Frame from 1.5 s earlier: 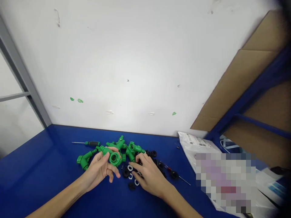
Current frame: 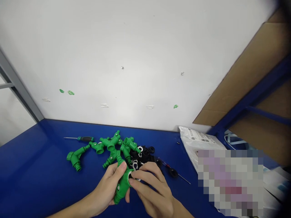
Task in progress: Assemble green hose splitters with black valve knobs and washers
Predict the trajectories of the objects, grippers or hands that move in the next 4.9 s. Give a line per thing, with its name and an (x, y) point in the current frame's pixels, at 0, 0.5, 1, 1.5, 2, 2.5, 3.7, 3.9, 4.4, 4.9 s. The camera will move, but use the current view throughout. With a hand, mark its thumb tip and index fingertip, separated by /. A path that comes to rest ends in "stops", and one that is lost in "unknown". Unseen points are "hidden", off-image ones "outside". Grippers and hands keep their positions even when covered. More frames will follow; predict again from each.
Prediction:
green hose splitter: (123, 180) (125, 186) (125, 191) (123, 190) (124, 192) (128, 195) (125, 187) (118, 171) (110, 161) (111, 158)
large white washer: (130, 177) (131, 182) (131, 190) (129, 190) (131, 186) hidden (132, 189) (123, 170) (111, 158) (113, 159)
left hand: (128, 159)/(128, 171) (128, 161)/(129, 175) (129, 166)/(129, 176) (129, 165)/(129, 177) (129, 164)/(131, 177) (135, 181)/(132, 190) (128, 166)/(129, 179) (123, 153)/(124, 164) (116, 154)/(121, 154) (118, 160)/(122, 147)
right hand: (141, 186)/(130, 183) (138, 190)/(133, 188) (140, 197)/(130, 196) (134, 193)/(127, 187) (138, 192)/(129, 193) (135, 210)/(130, 187) (145, 179)/(133, 168) (144, 163)/(139, 165) (133, 179)/(130, 175) (130, 184)/(127, 176)

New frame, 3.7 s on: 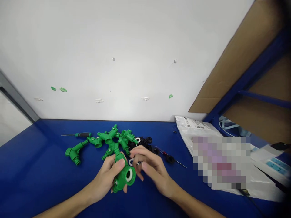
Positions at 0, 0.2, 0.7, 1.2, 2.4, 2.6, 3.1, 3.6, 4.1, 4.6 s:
green hose splitter: (123, 174) (116, 160) (107, 151) (109, 149) (118, 166) (118, 167) (119, 161) (119, 160) (116, 157) (117, 156)
large white washer: (130, 175) (121, 159) (108, 149) (110, 150) (122, 164) hidden hidden hidden hidden hidden
black threaded adapter ring: hidden hidden (119, 161) (119, 161) (124, 160) (125, 163) (125, 163) (127, 160) (125, 153) (126, 154)
left hand: (125, 154)/(127, 167) (119, 143)/(122, 153) (112, 145)/(118, 145) (115, 150)/(119, 139) (122, 146)/(127, 154) (123, 146)/(127, 155) (121, 147)/(123, 155) (126, 150)/(124, 154) (121, 143)/(120, 150) (122, 144)/(120, 151)
right hand: (141, 164)/(130, 156) (141, 151)/(136, 153) (132, 167)/(129, 164) (129, 172)/(125, 165) (130, 165)/(127, 166) (125, 169)/(126, 166) (128, 170)/(121, 162) (124, 171)/(127, 158) (133, 155)/(128, 160) (130, 161)/(125, 147)

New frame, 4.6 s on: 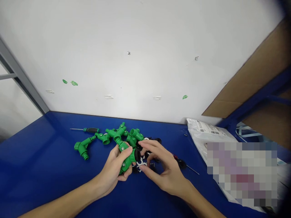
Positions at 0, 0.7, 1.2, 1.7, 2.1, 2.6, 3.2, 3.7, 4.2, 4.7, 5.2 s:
green hose splitter: (127, 156) (127, 157) (131, 165) (121, 148) (124, 152) (126, 161) (127, 162) (127, 161) (125, 161) (123, 160) (125, 162)
black threaded adapter ring: (137, 156) (139, 159) (144, 166) (129, 145) (134, 151) (136, 157) (137, 158) (136, 157) (133, 157) (131, 155) (132, 157)
small white washer: hidden hidden hidden hidden (143, 153) (138, 157) (139, 158) hidden hidden hidden hidden
left hand: (134, 144)/(130, 151) (136, 148)/(132, 151) (141, 157)/(136, 158) (126, 136)/(122, 141) (130, 140)/(126, 145) (134, 146)/(131, 154) (135, 146)/(133, 154) (134, 146)/(132, 157) (132, 144)/(130, 152) (129, 143)/(128, 150) (131, 144)/(129, 149)
right hand: (142, 163)/(138, 148) (140, 163)/(137, 151) (141, 168)/(145, 176) (141, 169)/(144, 172) (146, 155)/(144, 158) (143, 164)/(136, 161) (144, 165)/(137, 161) (144, 163)/(136, 156) (142, 169)/(136, 161) (139, 174)/(134, 165) (143, 174)/(137, 169)

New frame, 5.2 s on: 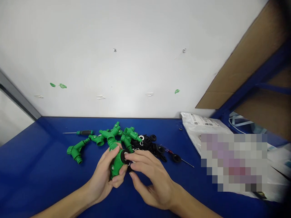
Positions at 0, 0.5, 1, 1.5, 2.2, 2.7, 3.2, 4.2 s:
green hose splitter: (117, 162) (118, 167) (119, 168) (117, 151) (115, 158) (125, 160) (130, 171) (130, 170)
black threaded adapter ring: (124, 157) (128, 166) (127, 165) (125, 146) (129, 156) hidden hidden hidden
black valve knob: hidden hidden hidden (150, 169) (150, 163) (143, 151) (136, 157) (136, 158)
left hand: (121, 144)/(122, 149) (123, 149)/(124, 154) (125, 149)/(126, 156) (120, 139)/(120, 143) (122, 143)/(123, 147) (125, 146)/(135, 144) (134, 159)/(137, 145) (134, 158)/(138, 149)
right hand: (134, 172)/(127, 168) (134, 174)/(127, 177) (134, 174)/(126, 174) (148, 146)/(145, 148) (151, 167)/(148, 166) (144, 151)/(143, 155) (140, 159)/(135, 157) (140, 158)/(133, 158)

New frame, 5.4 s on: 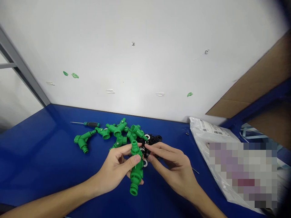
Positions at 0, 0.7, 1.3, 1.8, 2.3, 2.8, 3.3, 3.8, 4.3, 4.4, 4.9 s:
green hose splitter: (136, 167) (136, 167) (135, 167) (135, 168) (125, 160) (124, 157) (123, 159) (126, 164) (125, 160) (124, 154) (122, 146)
black valve knob: (146, 152) (144, 153) (143, 154) (142, 155) (134, 150) (132, 147) (130, 148) (135, 155) (133, 150) (131, 144) (127, 137)
black valve knob: (137, 167) (137, 167) (137, 167) (137, 167) (137, 167) (137, 167) (138, 162) (140, 156) (119, 207) hidden hidden
left hand: (142, 155)/(146, 147) (143, 155)/(144, 143) (142, 157)/(144, 150) (141, 156)/(143, 156) (132, 142)/(142, 147) (130, 140)/(140, 145) (128, 141)/(135, 145) (133, 148)/(137, 150) (130, 143)/(131, 147) (129, 140)/(129, 144) (124, 135)/(124, 141)
right hand: (148, 156)/(140, 146) (147, 156)/(137, 148) (145, 156)/(137, 151) (142, 154)/(139, 153) (152, 160)/(150, 161) (151, 158)/(150, 162) (137, 161)/(131, 161) (144, 159)/(140, 144) (139, 169)/(132, 166) (140, 176)/(136, 179) outside

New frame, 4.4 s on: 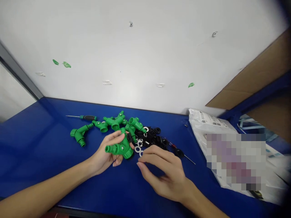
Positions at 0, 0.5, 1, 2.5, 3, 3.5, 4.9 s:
green hose splitter: (122, 147) (119, 139) (117, 142) (118, 147) (122, 144) (126, 144) (127, 153)
black valve knob: (129, 137) (125, 130) (123, 133) (126, 138) (127, 133) (132, 132) (135, 139)
black valve knob: hidden hidden hidden hidden (136, 142) (144, 137) (136, 155)
left hand: (126, 134)/(128, 138) (121, 128)/(121, 135) (120, 129)/(119, 136) (123, 134)/(130, 135) (123, 130)/(127, 127) (129, 156)/(129, 127) (135, 170)/(135, 137)
right hand: (138, 169)/(135, 172) outside outside unknown

